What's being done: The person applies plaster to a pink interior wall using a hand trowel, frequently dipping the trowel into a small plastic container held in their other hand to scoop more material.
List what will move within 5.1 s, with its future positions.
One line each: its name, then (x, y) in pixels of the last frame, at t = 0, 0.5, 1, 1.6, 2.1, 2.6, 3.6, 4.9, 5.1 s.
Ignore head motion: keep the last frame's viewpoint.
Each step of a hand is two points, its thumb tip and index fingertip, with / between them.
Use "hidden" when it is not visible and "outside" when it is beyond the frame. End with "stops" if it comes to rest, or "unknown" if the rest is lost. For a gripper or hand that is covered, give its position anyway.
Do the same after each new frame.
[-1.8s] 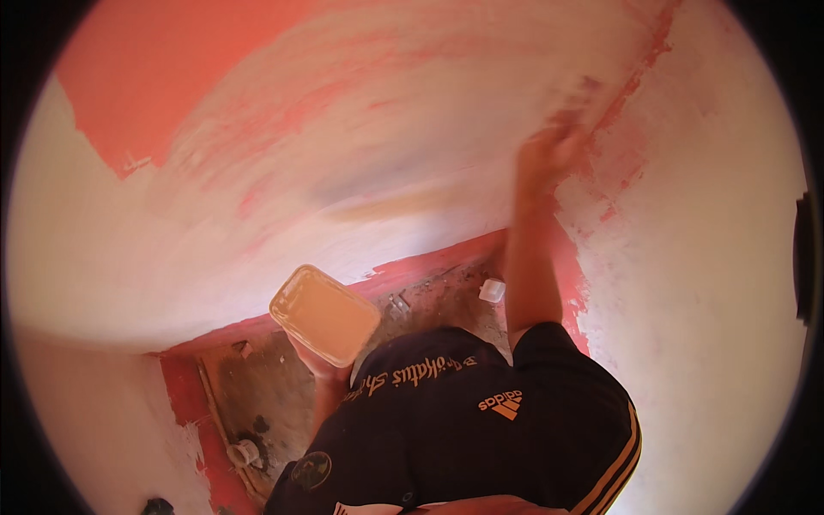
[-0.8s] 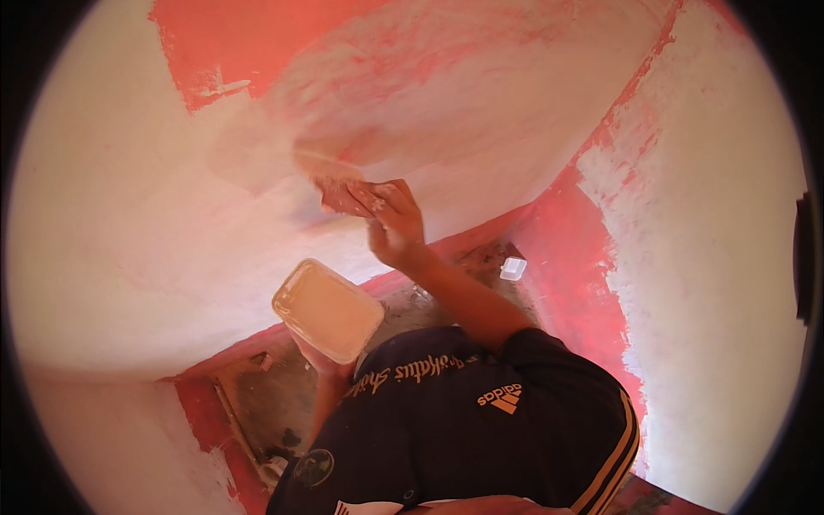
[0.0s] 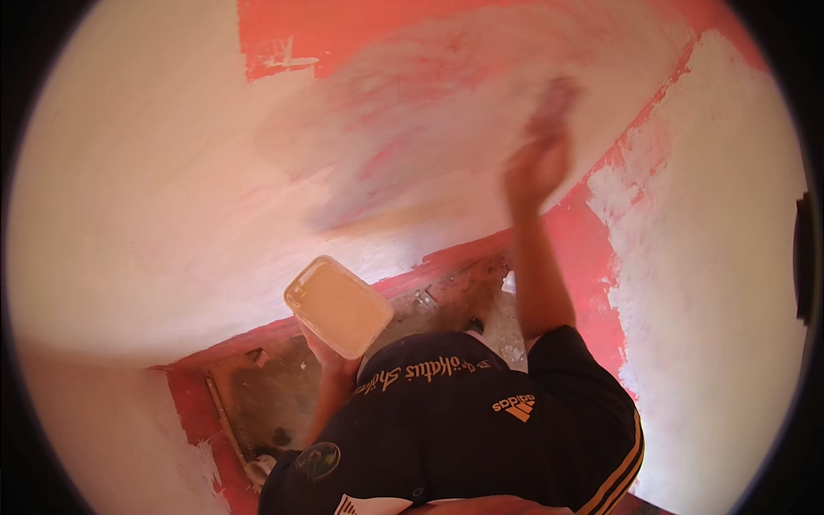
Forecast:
rectangular plastic plaster container: (339, 306) (323, 309) (381, 277) (515, 273) (597, 297) (590, 318) (397, 419) (276, 442) (280, 439)
flat red plastering trowel: (550, 103) (307, 178) (436, 228) (558, 299) (629, 327) (644, 348) (445, 412) (266, 438) (273, 434)
left hand: (303, 313)/(320, 291) (288, 307)/(307, 282) (341, 269)/(368, 249) (477, 273)/(507, 247) (570, 304)/(596, 277) (569, 339)/(579, 303) (356, 439)/(373, 401) (252, 448)/(259, 420) (256, 441)/(263, 415)
right hand: (525, 128)/(525, 118) (350, 206)/(347, 190) (453, 242)/(454, 226) (576, 294)/(580, 297) (637, 320)/(645, 316) (655, 340)/(658, 337) (483, 396)/(473, 394) (272, 439)/(255, 427) (280, 435)/(264, 423)

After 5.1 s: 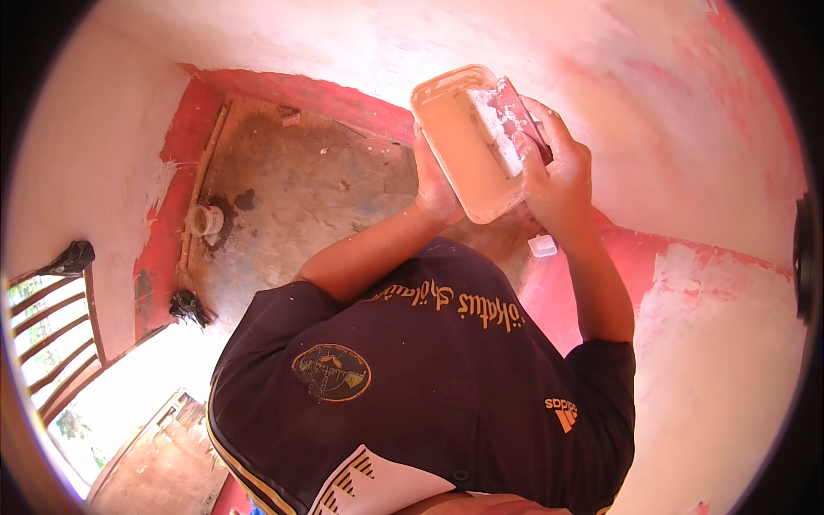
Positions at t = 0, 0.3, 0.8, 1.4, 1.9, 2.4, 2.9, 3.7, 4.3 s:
rectangular plastic plaster container: (470, 143) (488, 142) (482, 148) (463, 161) (451, 167) (429, 206) (467, 230) (652, 293) (693, 322)
flat red plastering trowel: (510, 125) (518, 130) (512, 138) (518, 172) (515, 159) (471, 206) (489, 237) (691, 284) (721, 325)
left hand: (419, 116)/(483, 97) (439, 112)/(500, 100) (423, 115)/(496, 104) (409, 137)/(477, 119) (389, 148)/(454, 120) (360, 182)/(440, 153) (410, 202)/(487, 191) (643, 273)/(666, 262) (695, 306)/(705, 302)
right hand: (527, 134)/(521, 101) (535, 138)/(531, 108) (531, 143)/(534, 109) (541, 188)/(551, 152) (533, 185)/(556, 157) (491, 217)/(502, 183) (502, 248)/(509, 216) (693, 303)/(701, 289) (720, 341)/(726, 324)

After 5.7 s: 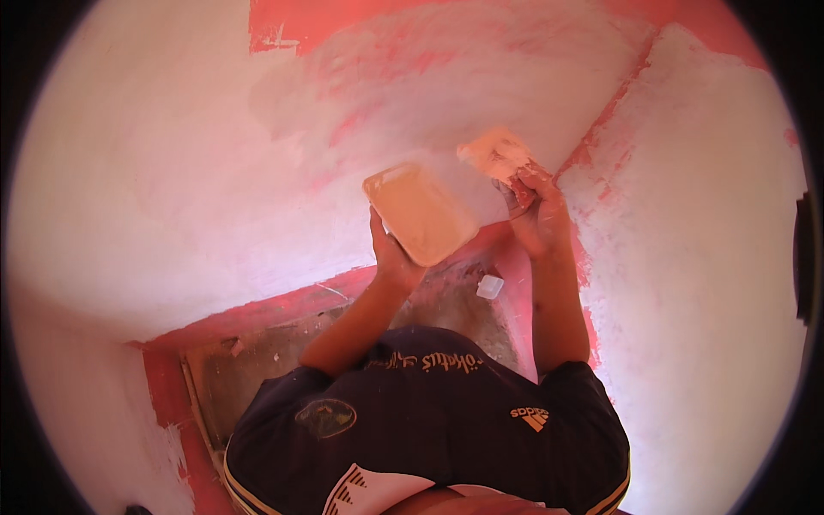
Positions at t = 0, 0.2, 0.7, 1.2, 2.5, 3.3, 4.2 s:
rectangular plastic plaster container: (420, 214) (409, 206) (332, 225) (287, 238) (221, 265) (208, 300) (189, 323)
flat red plastering trowel: (501, 158) (524, 117) outside outside (226, 5) outside (235, 97)
left hand: (377, 201)/(413, 184) (368, 191)/(404, 176) (306, 212)/(327, 194) (270, 229)/(282, 209) (197, 268)/(216, 244) (182, 300)/(197, 277) (165, 327)/(176, 304)
right hand: (524, 170)/(526, 166) (543, 125)/(549, 133) outside outside (265, 16)/outside (348, 4)/outside (227, 117)/(215, 84)

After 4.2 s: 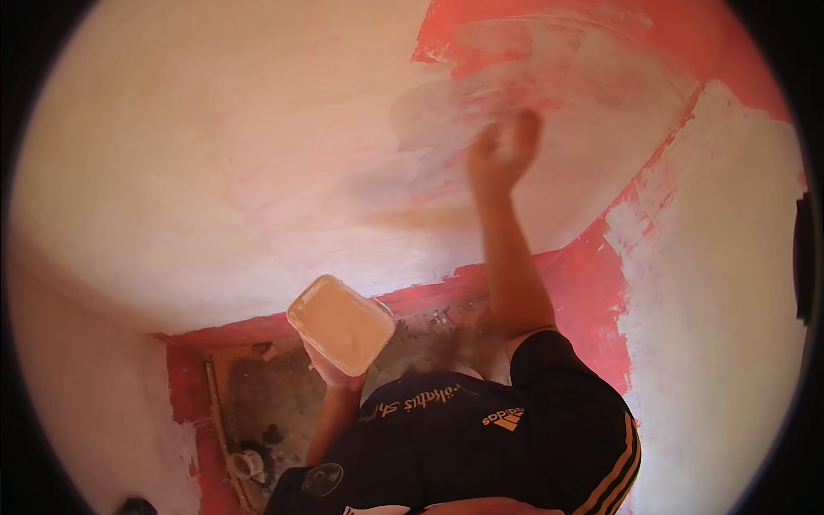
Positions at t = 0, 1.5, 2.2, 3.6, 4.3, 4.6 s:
rectangular plastic plaster container: (341, 324) (317, 330) (309, 336) (368, 306) (550, 230) (599, 225)
flat red plastering trowel: (518, 116) (524, 71) (368, 98) (418, 139) (570, 126) (689, 133)
left hand: (305, 327)/(322, 302) (282, 333)/(300, 307) (275, 339)/(292, 312) (335, 315)/(354, 287) (540, 236)/(540, 217) (594, 228)/(591, 211)
right hand: (493, 127)/(498, 94) (510, 108)/(512, 78) (385, 132)/(366, 115) (439, 170)/(430, 155) (578, 147)/(577, 136) (678, 136)/(676, 132)

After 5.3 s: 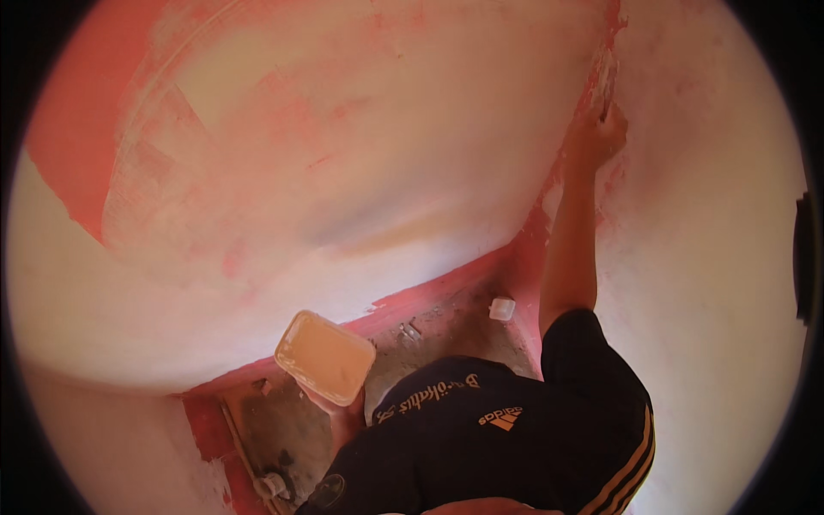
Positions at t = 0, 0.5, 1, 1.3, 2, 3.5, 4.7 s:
rectangular plastic plaster container: (324, 358) (279, 377) (207, 398) (184, 403) (171, 401) (165, 401) (156, 409)
flat red plastering trowel: (603, 85) (214, 262) (229, 275) (197, 338) (181, 326) (122, 270) (86, 292)
left hand: (299, 373)/(312, 349) (252, 386)/(266, 361) (191, 402)/(198, 384) (171, 408)/(177, 393) (160, 405)/(165, 393) (156, 405)/(159, 393) (149, 412)/(151, 400)
right hand: (595, 100)/(605, 92) (232, 286)/(217, 280) (231, 283)/(228, 277) (195, 338)/(193, 332) (185, 348)/(194, 336) (135, 295)/(135, 282) (83, 296)/(84, 276)

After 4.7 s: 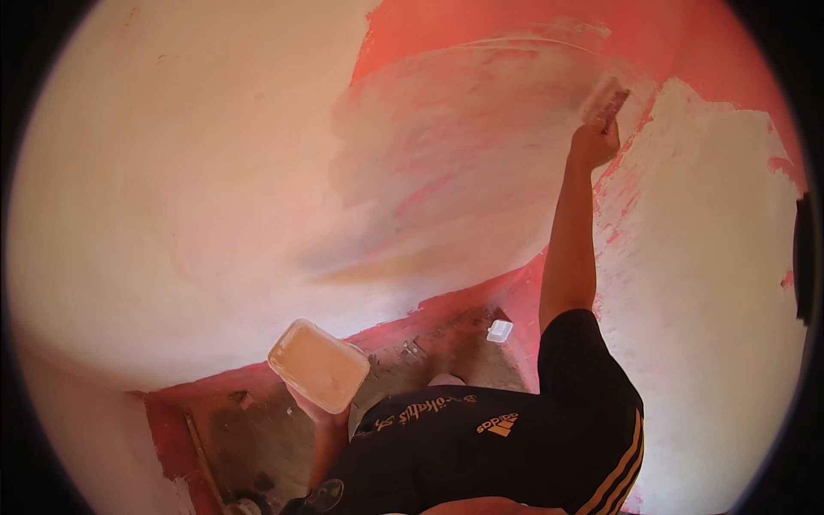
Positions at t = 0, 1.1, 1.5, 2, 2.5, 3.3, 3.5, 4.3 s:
rectangular plastic plaster container: (318, 366) (536, 354) (443, 396) (332, 432) (297, 445) (300, 423) (298, 417) (294, 433)
flat red plastering trowel: (605, 104) (577, 132) (496, 126) (503, 118) (559, 119) (317, 167) (263, 211) (529, 121)
left hand: (290, 377)/(307, 351) (522, 378)/(515, 342) (416, 418)/(419, 385) (300, 446)/(308, 417) (272, 457)/(275, 432) (272, 437)/(279, 408) (271, 430)/(277, 402) (266, 445)/(273, 415)
right hand: (601, 103)/(601, 95) (587, 160)/(591, 158) (505, 162)/(511, 139) (491, 139)/(505, 109) (533, 140)/(547, 104) (339, 205)/(320, 176) (308, 248)/(294, 242) (501, 166)/(513, 142)

